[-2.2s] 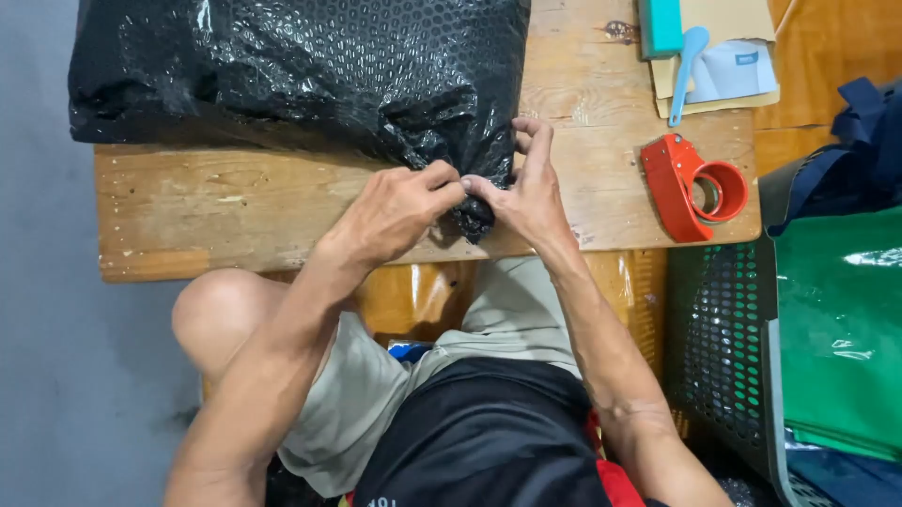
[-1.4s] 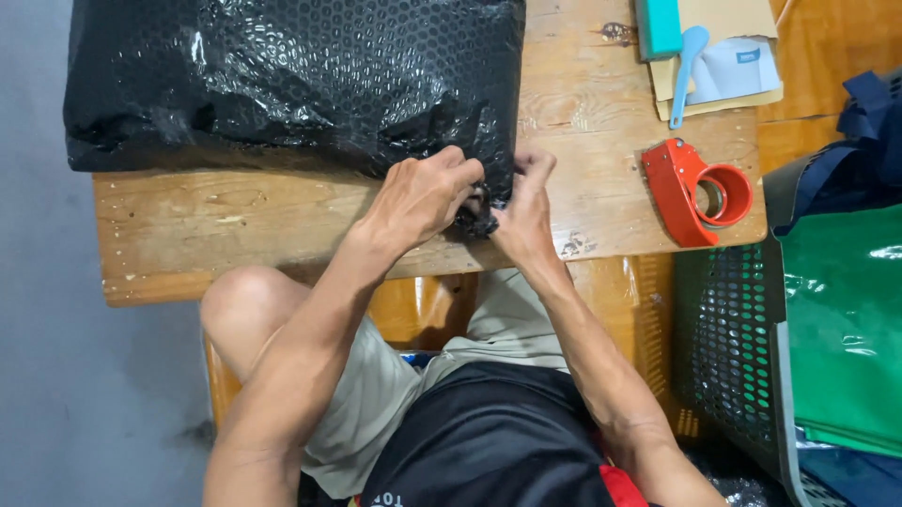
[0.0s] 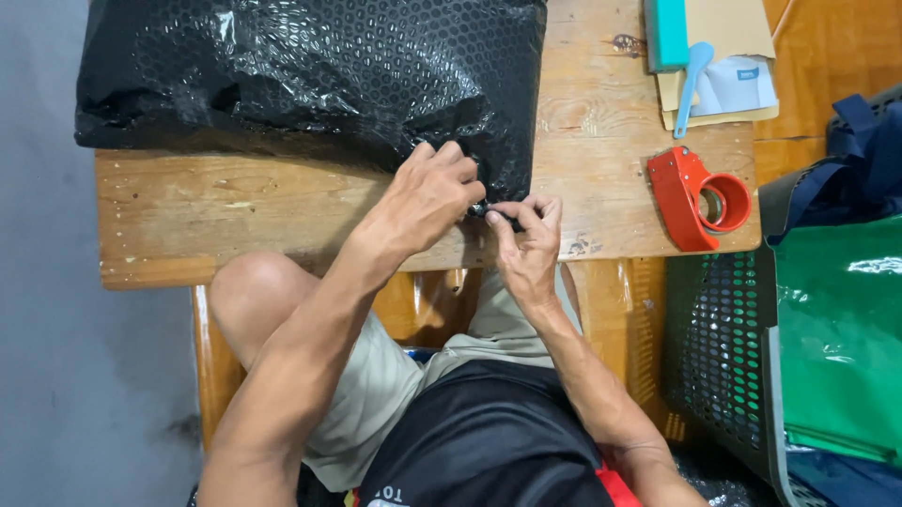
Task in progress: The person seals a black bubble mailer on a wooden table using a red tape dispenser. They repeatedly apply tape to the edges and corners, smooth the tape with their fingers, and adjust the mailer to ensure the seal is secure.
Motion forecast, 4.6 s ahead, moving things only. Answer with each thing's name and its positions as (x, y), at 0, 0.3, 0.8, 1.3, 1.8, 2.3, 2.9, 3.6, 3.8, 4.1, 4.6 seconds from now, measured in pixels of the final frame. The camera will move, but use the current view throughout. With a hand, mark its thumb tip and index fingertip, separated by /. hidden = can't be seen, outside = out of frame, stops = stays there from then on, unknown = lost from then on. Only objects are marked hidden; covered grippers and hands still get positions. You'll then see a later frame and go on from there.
black bubble mailer: (313, 79) (314, 74) (313, 71) (314, 70) (313, 67) (315, 68) (316, 59) (321, 62) (323, 65) (323, 66) (317, 77)
left hand: (467, 210)/(463, 204) (466, 206)/(463, 210) (466, 204)/(467, 208) (484, 182)/(481, 184) (487, 187)/(478, 190) (487, 195)/(482, 196) (495, 196)/(490, 197) (479, 152)/(443, 135) (470, 189)/(439, 201) (489, 162)/(460, 188) (518, 183)/(492, 196)
right hand: (493, 213)/(494, 206) (481, 222)/(500, 202) (471, 219)/(489, 200) (494, 211)/(512, 202) (507, 197)/(511, 214) (495, 213)/(529, 192) (497, 209)/(504, 206) (498, 192)/(519, 200) (501, 187)/(516, 197) (499, 186)/(513, 198) (500, 218)/(537, 201)

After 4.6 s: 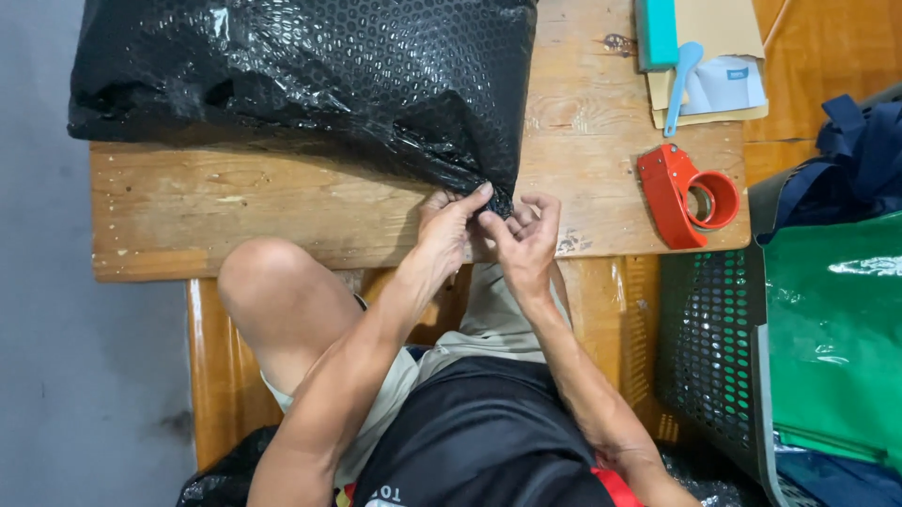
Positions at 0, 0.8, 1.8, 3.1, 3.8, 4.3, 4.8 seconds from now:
left hand: (504, 182)/(480, 195) (497, 184)/(475, 197) (495, 188)/(473, 193) (489, 192)/(465, 198) (472, 192)/(457, 205) (486, 213)/(462, 203) (476, 222)/(460, 209)
right hand: (488, 215)/(524, 200) (487, 208)/(499, 207) (482, 216)/(502, 203) (499, 205)/(501, 209) (489, 213)/(496, 212) (501, 208)/(494, 222) (467, 206)/(479, 189)

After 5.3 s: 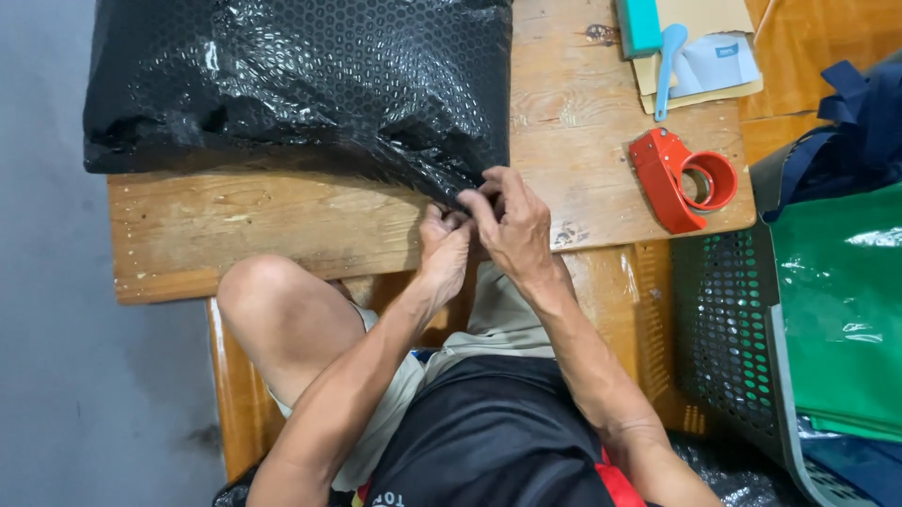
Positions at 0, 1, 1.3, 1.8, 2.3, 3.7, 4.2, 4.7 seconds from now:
black bubble mailer: (302, 85) (298, 86) (298, 83) (296, 87) (302, 89) (327, 98) stops
red tape dispenser: (681, 179) (681, 179) (681, 179) (681, 179) (681, 179) (551, 304) (546, 312) (544, 313)
left hand: (478, 215)/(458, 203) (475, 182)/(459, 182) (454, 177)/(449, 184) (474, 156)/(452, 176) (471, 158)/(450, 185) (500, 224)/(526, 227) (504, 226)/(536, 239) (536, 260)/(522, 251)
right hand: (464, 193)/(481, 182) (478, 167)/(488, 171) (482, 164)/(496, 174) (488, 162)/(491, 163) (652, 200)/(702, 192) (574, 326)/(567, 314) (573, 337)/(566, 325) (531, 350)/(545, 325)

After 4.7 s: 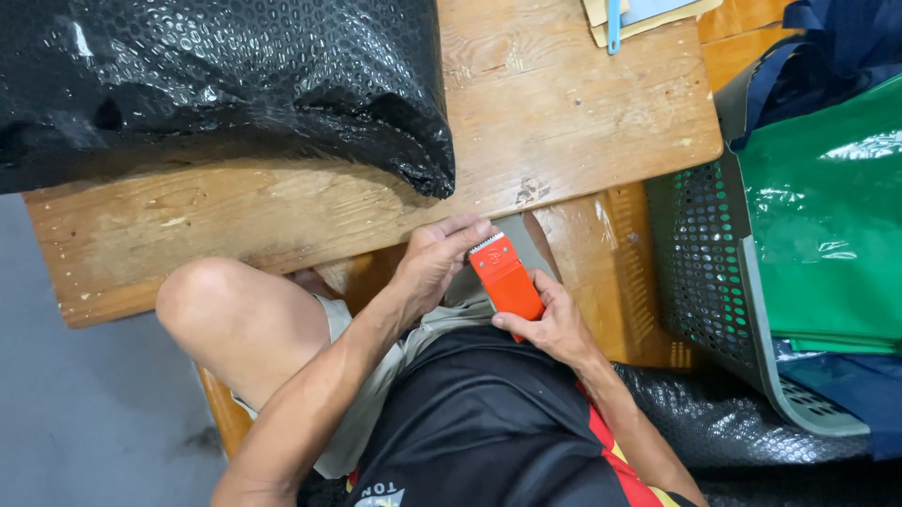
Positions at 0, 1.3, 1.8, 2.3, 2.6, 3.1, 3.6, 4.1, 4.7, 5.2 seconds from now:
black bubble mailer: (223, 77) (223, 77) (223, 77) (223, 77) (223, 77) (223, 77) (223, 77) (223, 77) (223, 77) (200, 68)
red tape dispenser: (506, 282) (504, 289) (509, 295) (505, 300) (505, 299) (507, 279) (623, 128) (605, 128) stops
strip of clear tape: hidden hidden (489, 239) (483, 245) (482, 245) (486, 232) (491, 214) (498, 191) (493, 242) (504, 195)
left hand: (489, 229)/(479, 218) (487, 232)/(475, 201) (485, 226)/(470, 189) (485, 228)/(471, 189) (483, 227)/(468, 188) (546, 334)/(553, 295) (508, 288)/(488, 215) (361, 245)/(436, 160) (509, 329)/(437, 229) (411, 148)/(414, 153)
right hand: (497, 321)/(510, 293) (492, 329)/(503, 306) (500, 326)/(511, 313) (494, 338)/(505, 314) (494, 335)/(504, 312) (504, 298)/(517, 294) (572, 152)/(630, 150) (540, 177)/(551, 143) (506, 252)/(515, 249) (520, 196)/(532, 174)

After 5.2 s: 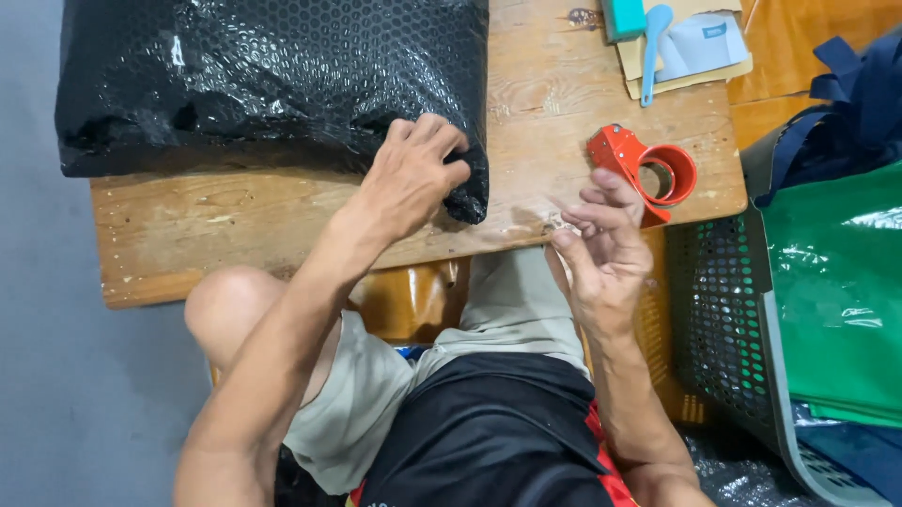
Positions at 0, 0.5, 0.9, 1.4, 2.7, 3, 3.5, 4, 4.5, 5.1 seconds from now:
strip of clear tape: (543, 223) (496, 176) (479, 151) (479, 150) (478, 144) (465, 156) (452, 162) (457, 158) (447, 156) (452, 138)
left hand: (455, 173)/(457, 178) (458, 154)/(460, 161) (460, 148)/(467, 137) (496, 212)/(483, 164) (535, 223)/(514, 167) (529, 226)/(512, 180) (535, 236)/(509, 181) (526, 229)/(508, 183) (521, 224)/(508, 185) (537, 236)/(515, 183)
right hand: (558, 225)/(571, 206) (457, 187)/(552, 137) (472, 160)/(534, 124) (487, 152)/(533, 120) (494, 150)/(506, 125) (476, 162)/(516, 111) (461, 158)/(491, 84) (467, 156)/(507, 109) (454, 151)/(496, 108) (450, 128)/(466, 125)

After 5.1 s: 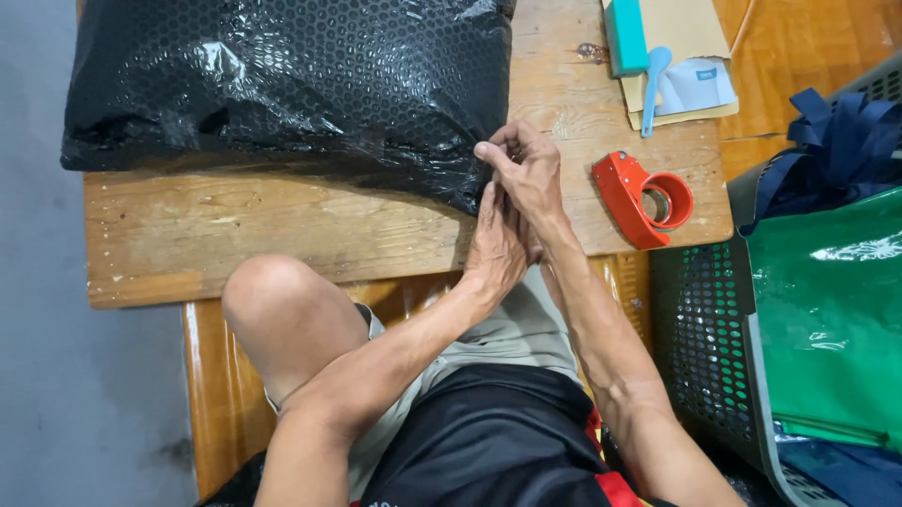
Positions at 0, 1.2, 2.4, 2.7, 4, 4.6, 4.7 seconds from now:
black bubble mailer: (289, 85) (292, 68) (299, 63) (299, 63) (316, 84) stops
left hand: (547, 251)/(528, 201) (497, 177)/(490, 172) (474, 105)/(483, 113) (482, 113)/(481, 114) (488, 175)/(482, 165) (491, 218)/(490, 215) (490, 218)/(493, 216)
right hand: (475, 146)/(489, 144) (499, 174)/(517, 167) (493, 174)/(497, 150) (496, 176)/(488, 147) (484, 231)/(518, 198) (490, 218)/(495, 207) (487, 222)/(497, 206)

